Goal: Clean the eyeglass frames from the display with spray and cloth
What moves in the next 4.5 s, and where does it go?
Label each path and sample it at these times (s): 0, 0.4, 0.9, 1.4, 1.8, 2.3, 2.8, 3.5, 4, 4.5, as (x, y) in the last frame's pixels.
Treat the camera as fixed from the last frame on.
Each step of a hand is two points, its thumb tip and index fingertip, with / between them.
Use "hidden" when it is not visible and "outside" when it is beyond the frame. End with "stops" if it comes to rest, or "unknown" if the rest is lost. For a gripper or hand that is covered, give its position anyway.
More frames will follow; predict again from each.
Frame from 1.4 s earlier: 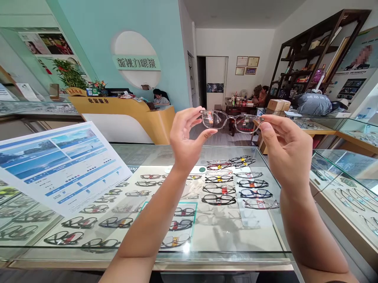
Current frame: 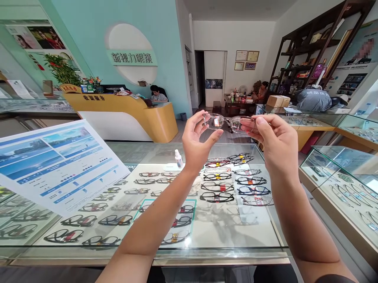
clear-framed eyeglasses: (229, 123) (229, 132) (228, 135) (233, 139) (237, 141) (249, 157) (251, 161) (244, 165) stops
black round-framed eyeglasses: (239, 161) (239, 161) (239, 161) hidden hidden hidden hidden (249, 159) (250, 158) (233, 151)
left hand: (221, 133)/(206, 112) (228, 138)/(215, 117) (229, 146)/(223, 121) (239, 146)/(236, 152) (242, 151)/(238, 155) (247, 159)/(243, 161) (250, 162)/(249, 163) (245, 161)/(244, 159) (246, 156)/(245, 158) (229, 152)/(227, 154)
right hand: (257, 117)/(252, 121) (241, 133)/(239, 129) (234, 142)/(233, 147) (238, 149)/(236, 151) (239, 156)/(236, 152) (275, 148)/(278, 157) (276, 155)/(272, 160) (274, 156)/(271, 160) (275, 156)/(272, 161) (274, 152)/(270, 158)

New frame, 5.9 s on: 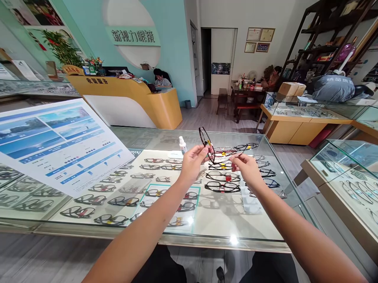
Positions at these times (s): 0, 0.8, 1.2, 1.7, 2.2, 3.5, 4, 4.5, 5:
black round-framed eyeglasses: (207, 145) (215, 150) (226, 148) (224, 155) (225, 154) (229, 151) (225, 155) (219, 163) (229, 153)
small white spray bottle: (183, 145) (183, 145) (183, 145) (183, 145) (183, 145) (186, 143) (200, 156) (207, 162) (209, 161)
left hand: (208, 148)/(209, 149) (216, 156)/(213, 155) (219, 159)/(218, 159) (222, 163)/(220, 163) (217, 159)/(217, 160) (193, 148)/(191, 145) (191, 139)/(204, 163) (209, 150)/(212, 162) (216, 156)/(214, 165)
right hand: (229, 159)/(229, 161) (222, 170)/(218, 153) (235, 158)/(238, 140) (218, 171)/(217, 163) (221, 168)/(219, 161) (226, 164)/(220, 156) (224, 167)/(216, 162) (220, 170)/(211, 173) (229, 159)/(220, 156)

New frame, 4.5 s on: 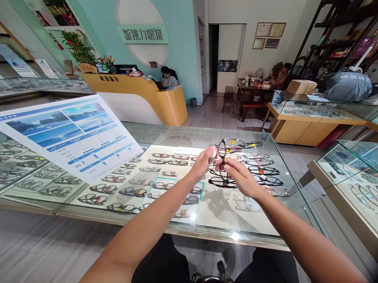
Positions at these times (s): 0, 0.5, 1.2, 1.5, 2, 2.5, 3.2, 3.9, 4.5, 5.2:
black round-framed eyeglasses: (223, 158) (233, 149) (238, 146) (238, 146) (239, 146) (238, 147) (239, 147) (235, 150) (225, 159) (225, 162)
small white spray bottle: (211, 156) (213, 154) (187, 140) (186, 141) (186, 143) stops
beige cleaning cloth: (197, 171) (197, 171) (197, 171) (197, 171) (197, 171) (198, 171) (195, 172) (205, 148) (213, 150) (211, 153)
left hand: (213, 146)/(216, 158) (220, 152)/(218, 160) (193, 144)/(191, 143) (191, 147)/(189, 144) (192, 143)/(191, 143) (195, 177)/(195, 172) (198, 166)/(194, 166) (196, 141)/(203, 138) (207, 157)/(216, 141) (204, 165)/(218, 141)
right hand: (224, 165)/(215, 168) (233, 155)/(224, 152) (240, 151)/(230, 147) (240, 151)/(230, 148) (240, 151)/(230, 148) (239, 151)/(230, 149) (239, 152)/(230, 149) (235, 156)/(226, 154) (226, 166)/(217, 165) (225, 167)/(216, 168)

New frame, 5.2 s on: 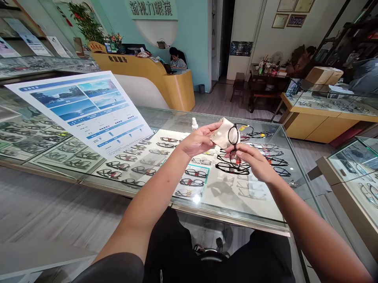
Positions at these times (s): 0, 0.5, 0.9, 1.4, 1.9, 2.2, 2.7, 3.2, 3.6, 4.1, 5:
beige cleaning cloth: (224, 134) (228, 135) (238, 137) (237, 139) (236, 145) (234, 140) (235, 141) (236, 137) (233, 140) (236, 140) (236, 136)
left hand: (213, 148)/(228, 126) (225, 135)/(229, 125) (235, 141)/(234, 142) (237, 146)/(231, 147) (231, 133)/(230, 147) (237, 141)/(232, 144) (238, 149)/(231, 149) (238, 148)/(233, 143) (239, 148)/(232, 146) (231, 138)/(229, 146) (236, 147)/(231, 142)
right hand: (235, 152)/(225, 152) (233, 152)/(225, 154) (234, 153)/(226, 160) (236, 151)/(229, 161) (231, 155)/(225, 165) (238, 148)/(231, 159) (237, 151)/(230, 164) (236, 155)/(229, 169) (235, 155)/(226, 167) (239, 150)/(232, 162) (239, 149)/(233, 156)

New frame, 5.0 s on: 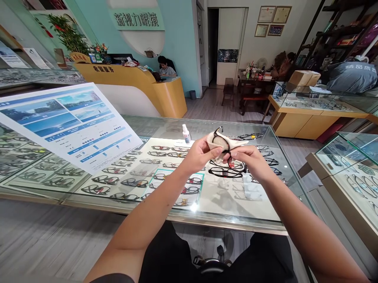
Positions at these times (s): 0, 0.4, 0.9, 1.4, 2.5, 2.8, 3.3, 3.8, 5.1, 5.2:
black round-framed eyeglasses: (227, 150) (223, 153) (221, 153) (238, 142) (234, 141) (231, 143) (234, 141) (231, 144) (258, 132) (264, 128)
beige cleaning cloth: (223, 142) (220, 149) (216, 149) (219, 145) (232, 156) (224, 162) (231, 159) (222, 164) (233, 153) (224, 149)
left hand: (225, 151)/(220, 147) (217, 140)/(217, 152) (221, 143)/(218, 151) (216, 136)/(217, 148) (237, 160)/(231, 157) (230, 150)/(228, 153) (232, 155)/(231, 160) (226, 146)/(228, 154) (229, 153)/(231, 157) (216, 142)/(218, 149)
right hand: (228, 154)/(223, 161) (224, 158)/(219, 165) (222, 159)/(217, 168) (240, 144)/(233, 151) (235, 145)/(228, 150) (230, 147)/(220, 149) (235, 143)/(227, 146) (231, 147)/(223, 155) (256, 133)/(247, 136) (264, 130)/(254, 131)

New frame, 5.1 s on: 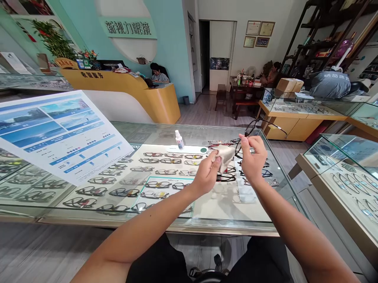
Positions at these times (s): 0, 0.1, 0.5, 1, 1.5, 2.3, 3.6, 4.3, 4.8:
black round-framed eyeglasses: (247, 137) (252, 133) (248, 133) (228, 149) (234, 141) (239, 86) (248, 84) (246, 92) (245, 93)
beige cleaning cloth: (224, 157) (216, 153) (200, 148) (204, 155) (203, 143) (189, 97) (196, 99) (201, 100) (201, 102)
left hand: (220, 157)/(223, 161) (207, 147)/(211, 153) (199, 139)/(194, 144) (222, 161)/(211, 137) (228, 149)/(214, 122) (226, 103)/(199, 70) (228, 98)/(213, 78) (232, 103)/(216, 89) (233, 104)/(216, 88)
right hand: (245, 138)/(237, 141) (252, 134)/(243, 135) (250, 133)/(241, 134) (230, 148)/(230, 159) (237, 138)/(238, 154) (258, 109)/(273, 76) (267, 100)/(277, 79) (267, 105)/(270, 86) (263, 107)/(266, 89)

